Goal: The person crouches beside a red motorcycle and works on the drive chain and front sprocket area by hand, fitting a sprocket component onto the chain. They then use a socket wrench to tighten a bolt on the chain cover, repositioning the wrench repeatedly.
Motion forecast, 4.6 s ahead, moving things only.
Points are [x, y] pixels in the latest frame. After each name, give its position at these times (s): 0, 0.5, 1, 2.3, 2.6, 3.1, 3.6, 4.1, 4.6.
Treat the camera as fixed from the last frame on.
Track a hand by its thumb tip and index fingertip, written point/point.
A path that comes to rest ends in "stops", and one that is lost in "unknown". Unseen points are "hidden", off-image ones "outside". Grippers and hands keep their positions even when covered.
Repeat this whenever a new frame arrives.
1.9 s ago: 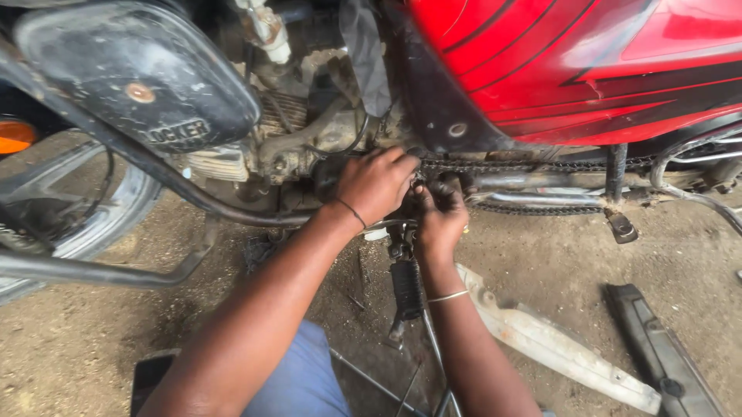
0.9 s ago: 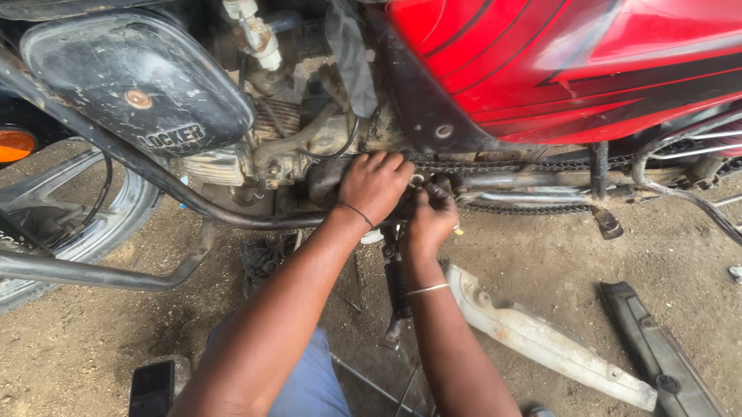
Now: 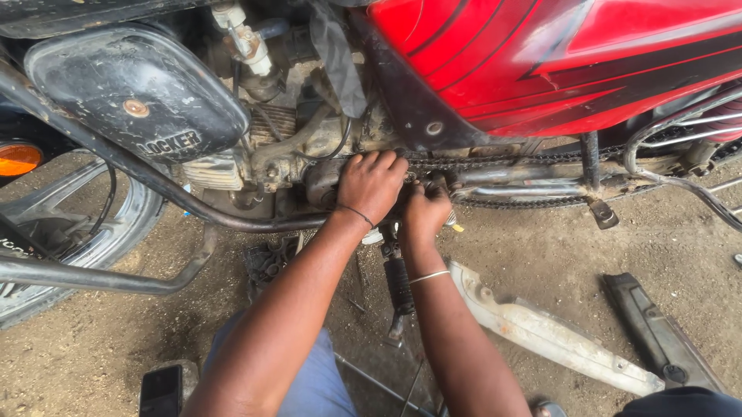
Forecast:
right hand: [415, 180]/[412, 181] [417, 182]/[429, 173] [418, 180]/[430, 172] [404, 181]/[423, 177] [402, 183]/[421, 170] [400, 185]/[418, 168] [410, 193]/[424, 179] [407, 182]/[415, 177] [402, 270]/[414, 259]

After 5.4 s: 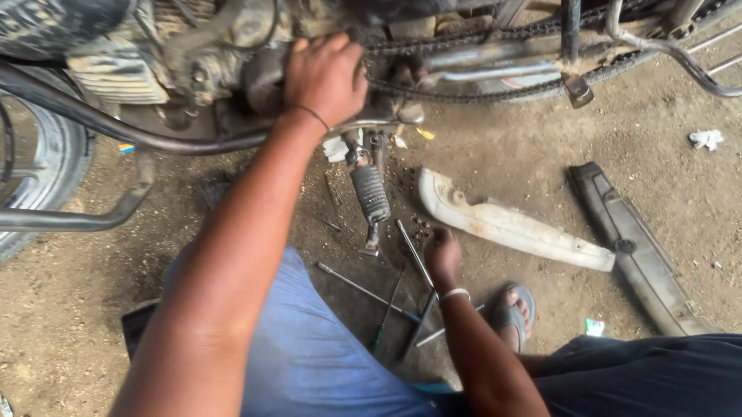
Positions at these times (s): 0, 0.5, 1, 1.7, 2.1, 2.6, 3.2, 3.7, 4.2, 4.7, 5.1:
small dark sprocket retaining plate: hidden hidden hidden hidden hidden hidden hidden hidden [238, 194] [276, 203] [368, 120]
left hand: [360, 70]/[354, 65] [359, 60]/[353, 54] [369, 60]/[364, 56] [166, 97]/[154, 75] outside [45, 121]/[11, 100] [56, 116]/[30, 98] [49, 112]/[20, 87] [95, 134]/[76, 118] [273, 182]/[289, 181] [321, 153]/[334, 148]
right hand: [438, 239]/[438, 232] [451, 242]/[455, 236] [409, 248]/[411, 240] [347, 266]/[355, 246] [235, 242]/[233, 231] [214, 234]/[220, 220] [244, 220]/[248, 220] [231, 236]/[229, 227] [229, 209]/[231, 205] [275, 186]/[270, 167] [345, 118]/[346, 113]

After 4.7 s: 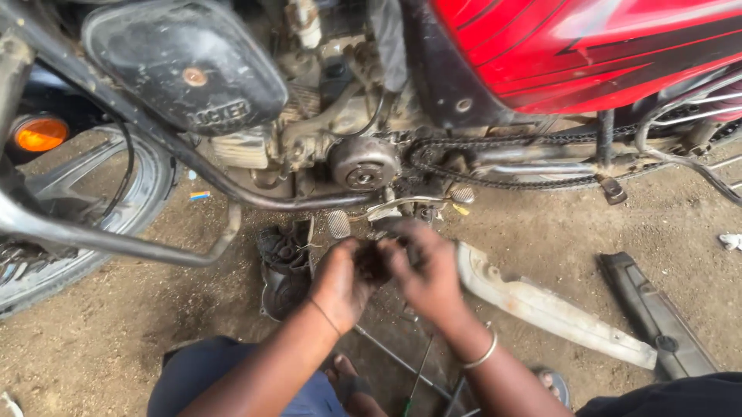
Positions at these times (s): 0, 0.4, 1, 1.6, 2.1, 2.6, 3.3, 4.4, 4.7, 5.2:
small dark sprocket retaining plate: [371, 259] [449, 198] [440, 180] [443, 176] [445, 168] [441, 168] [426, 169] [426, 169] [424, 167] [423, 160]
left hand: [360, 240]/[374, 241] [396, 220]/[406, 217] [420, 229]/[423, 226] [418, 233]/[423, 234] [405, 217]/[410, 222] [407, 212]/[411, 220] [373, 169]/[384, 175] [407, 180]/[404, 182] [408, 193]/[402, 198] [400, 217]/[398, 217]
right hand: [384, 246]/[384, 231] [427, 196]/[428, 193] [422, 178]/[427, 173] [424, 175]/[429, 170] [432, 166]/[437, 162] [428, 164]/[436, 163] [429, 158]/[435, 161] [428, 163]/[429, 159] [428, 156]/[428, 155] [428, 152]/[431, 150]

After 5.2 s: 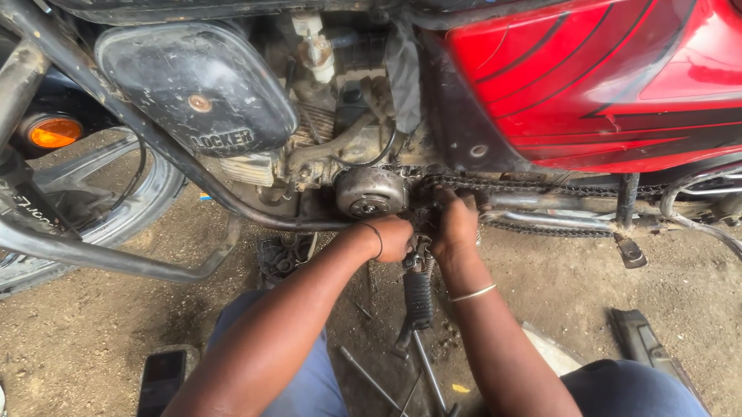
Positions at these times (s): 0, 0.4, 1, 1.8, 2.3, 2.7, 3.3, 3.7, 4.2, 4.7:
left hand: [405, 250]/[403, 249] [404, 253]/[400, 253] [407, 250]/[399, 249] [416, 248]/[403, 249] [422, 223]/[427, 228] [428, 219]/[429, 223] [420, 208]/[425, 213] [421, 209]/[425, 215] [426, 196]/[432, 198] [423, 194]/[429, 208]
right hand: [441, 188]/[445, 185] [441, 188]/[434, 188] [449, 189]/[434, 189] [448, 192]/[443, 193] [435, 226]/[435, 217] [430, 231]/[431, 221] [435, 198]/[435, 192] [440, 194]/[444, 196] [430, 197]/[441, 198] [431, 197]/[442, 201]

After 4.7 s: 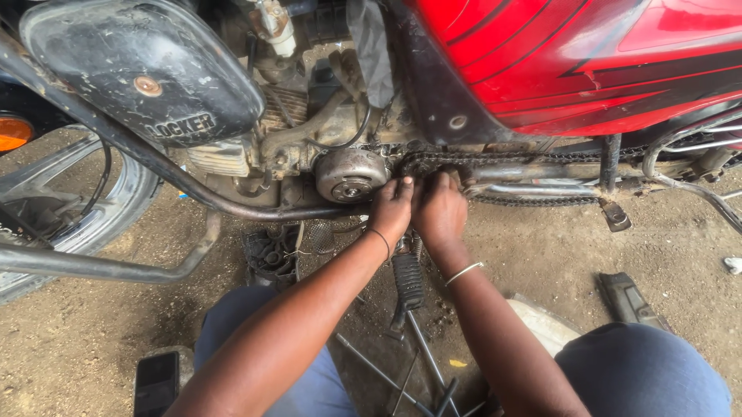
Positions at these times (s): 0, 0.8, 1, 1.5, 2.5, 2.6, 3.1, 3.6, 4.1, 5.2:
left hand: [411, 177]/[418, 191] [411, 178]/[420, 191] [404, 175]/[419, 195] [406, 177]/[417, 199] [408, 178]/[416, 199] [407, 178]/[416, 198] [407, 179]/[417, 201] [406, 178]/[415, 197] [408, 178]/[416, 199] [431, 176]/[425, 183]

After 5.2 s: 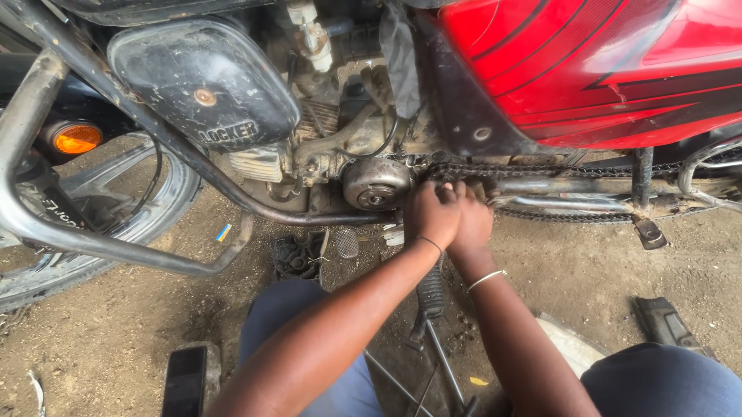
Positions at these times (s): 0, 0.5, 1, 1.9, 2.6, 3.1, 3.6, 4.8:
T-handle socket wrench with black handle: [400, 386] [400, 386] [400, 386] [400, 386] [400, 386] [478, 374] [499, 299] [477, 266]
left hand: [449, 186]/[443, 193] [447, 177]/[437, 189] [454, 181]/[440, 187] [453, 184]/[446, 201] [455, 188]/[446, 193] [479, 232]/[475, 234] [507, 295]/[506, 282] [492, 286]/[489, 288]
right hand: [442, 195]/[452, 193] [444, 197]/[456, 191] [439, 198]/[446, 194] [463, 372]/[465, 368] outside outside/[510, 395] [519, 391]/[524, 369] [489, 388]/[495, 380]

